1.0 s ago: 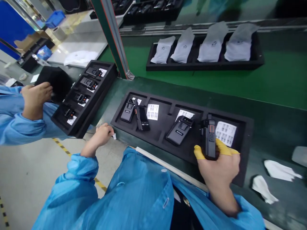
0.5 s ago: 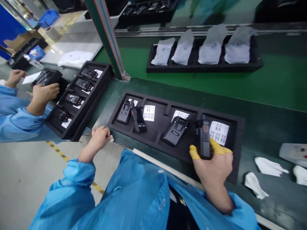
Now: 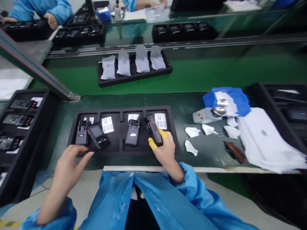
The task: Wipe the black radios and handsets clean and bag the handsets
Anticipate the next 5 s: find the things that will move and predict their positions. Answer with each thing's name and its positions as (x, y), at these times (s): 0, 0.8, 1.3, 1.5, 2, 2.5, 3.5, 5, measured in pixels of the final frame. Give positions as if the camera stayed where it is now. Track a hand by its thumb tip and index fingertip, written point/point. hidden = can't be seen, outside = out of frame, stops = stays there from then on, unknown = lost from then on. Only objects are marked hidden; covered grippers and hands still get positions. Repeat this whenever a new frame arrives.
black handheld radio: (154, 130) (160, 127) (160, 127) (160, 127) (160, 125) (163, 127) (168, 134) hidden
black handheld radio: (133, 132) (131, 126) (141, 128) (139, 128) (136, 130) (139, 138) (132, 128) (134, 116)
left hand: (90, 152)/(86, 152) (137, 130)/(131, 120) (151, 140)/(142, 124) (148, 139)/(140, 125) (142, 138)/(135, 120) (138, 139)/(137, 126) (124, 124)/(134, 118) (137, 114)/(135, 115)
right hand: (152, 138)/(155, 128) (158, 135)/(162, 125) (157, 135)/(161, 125) (158, 135)/(162, 125) (156, 132)/(163, 123) (162, 134)/(165, 124) (169, 133)/(163, 131) unknown

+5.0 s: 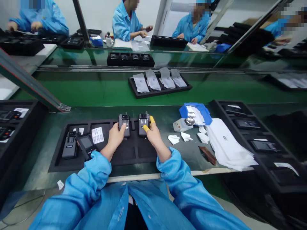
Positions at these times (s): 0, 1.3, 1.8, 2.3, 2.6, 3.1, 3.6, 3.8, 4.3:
black handheld radio: (86, 145) (86, 143) (98, 137) (100, 140) (105, 142) (111, 140) (105, 135) (100, 128) (101, 127)
black handheld radio: (70, 145) (74, 139) (70, 142) (82, 144) (73, 142) (77, 143) (82, 144) (86, 153) (88, 167)
left hand: (127, 124)/(125, 125) (80, 146)/(68, 134) (72, 149)/(76, 137) (77, 134)/(85, 136) (78, 147)/(63, 133) (75, 153)/(80, 134) (87, 156)/(81, 133) (88, 154)/(88, 147) (87, 159)/(91, 153)

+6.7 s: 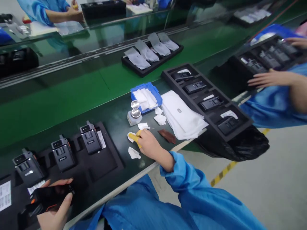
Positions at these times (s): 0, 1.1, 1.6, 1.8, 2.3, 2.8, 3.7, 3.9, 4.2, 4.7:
black handheld radio: (50, 197) outside outside outside outside (33, 226) outside outside outside outside
small white wiping cloth: (131, 137) (44, 210) outside (30, 215) outside (27, 219) (40, 202) (35, 195) outside (65, 190)
left hand: (72, 187)/(55, 180) (57, 222)/(42, 210) (53, 229)/(35, 218) (51, 225)/(36, 217) (54, 227)/(41, 211) (60, 214)/(45, 203) (48, 215)/(27, 210) (44, 215)/(21, 210) (45, 218)/(25, 213) (2, 190)/outside
right hand: (138, 139)/(134, 140) (52, 215)/(35, 223) outside (31, 221)/(32, 221) (40, 223)/outside (33, 222)/(27, 227) (42, 207)/(44, 205) (35, 200)/(43, 201) outside (74, 192)/(67, 201)

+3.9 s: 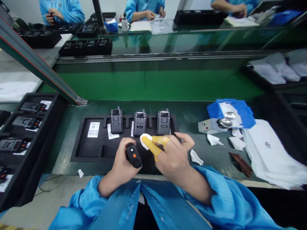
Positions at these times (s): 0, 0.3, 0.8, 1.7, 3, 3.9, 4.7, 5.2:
black handheld radio: (117, 121) (117, 121) (117, 121) (115, 121) (132, 153) (132, 151) (131, 149) (122, 124)
black handheld radio: (134, 155) (131, 157) (93, 121) (93, 124) stops
small white wiping cloth: (145, 141) (128, 149) (152, 150) (158, 151) (138, 145) (144, 143) (154, 145) (164, 148)
left hand: (137, 157)/(135, 144) (139, 160)/(134, 147) (101, 124)/(91, 120) (118, 128)/(112, 115) (135, 156)/(136, 143) (135, 154)/(135, 141) (133, 154)/(134, 137) (129, 129)/(121, 117)
right hand: (158, 143)/(149, 148) (143, 153)/(130, 153) (165, 156)/(156, 158) (168, 154)/(154, 151) (150, 151)/(140, 151) (155, 150)/(144, 150) (167, 155)/(161, 160) (175, 155)/(168, 158)

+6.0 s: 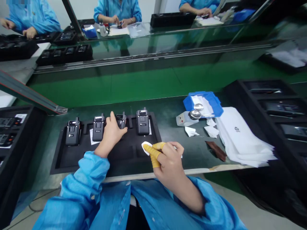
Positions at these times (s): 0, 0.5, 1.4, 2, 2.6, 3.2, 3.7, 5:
black handheld radio: (143, 122) (143, 122) (143, 122) (143, 122) (143, 122) (143, 122) (143, 122) (138, 148)
black handheld radio: (121, 122) (124, 147) (132, 154) (130, 154) (130, 152) (130, 157) (125, 122) (119, 123)
small white wiping cloth: (146, 148) (131, 141) (138, 146) (138, 147) (135, 145) (132, 150) (150, 147) (153, 140)
left hand: (126, 127)/(113, 111) (123, 157)/(127, 137) (135, 158)/(136, 144) (132, 158)/(135, 144) (135, 156)/(133, 143) (136, 159)/(135, 145) (129, 119)/(117, 109) (137, 156)/(142, 140)
right hand: (157, 155)/(149, 156) (142, 145)/(130, 143) (147, 151)/(139, 152) (148, 150)/(139, 150) (142, 152)/(138, 157) (141, 156)/(134, 158) (158, 155)/(158, 164) (161, 147)/(149, 140)

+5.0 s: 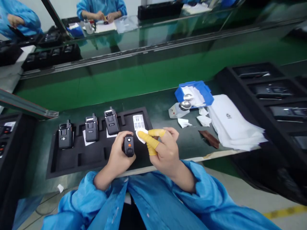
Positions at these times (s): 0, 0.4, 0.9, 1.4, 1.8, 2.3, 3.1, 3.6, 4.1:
black handheld radio: (129, 145) (130, 154) (128, 153) (126, 152) (124, 154) (127, 155) (139, 119) (131, 124) (131, 124)
small white wiping cloth: (141, 135) (131, 148) (128, 144) (130, 143) (133, 146) (127, 148) (162, 114) (150, 123) (150, 123)
left hand: (129, 152)/(132, 136) (133, 155)/(133, 141) (134, 155)/(131, 141) (132, 154)/(129, 141) (131, 154)/(126, 142) (134, 155)/(130, 142) (144, 112)/(134, 104) (42, 184)/(42, 185) (62, 188)/(64, 188)
right hand: (150, 141)/(137, 135) (143, 151)/(134, 154) (139, 149)/(132, 154) (142, 146)/(134, 149) (142, 150)/(137, 155) (137, 152)/(130, 156) (170, 128)/(165, 120) (151, 148)/(144, 145) (141, 153)/(127, 154)

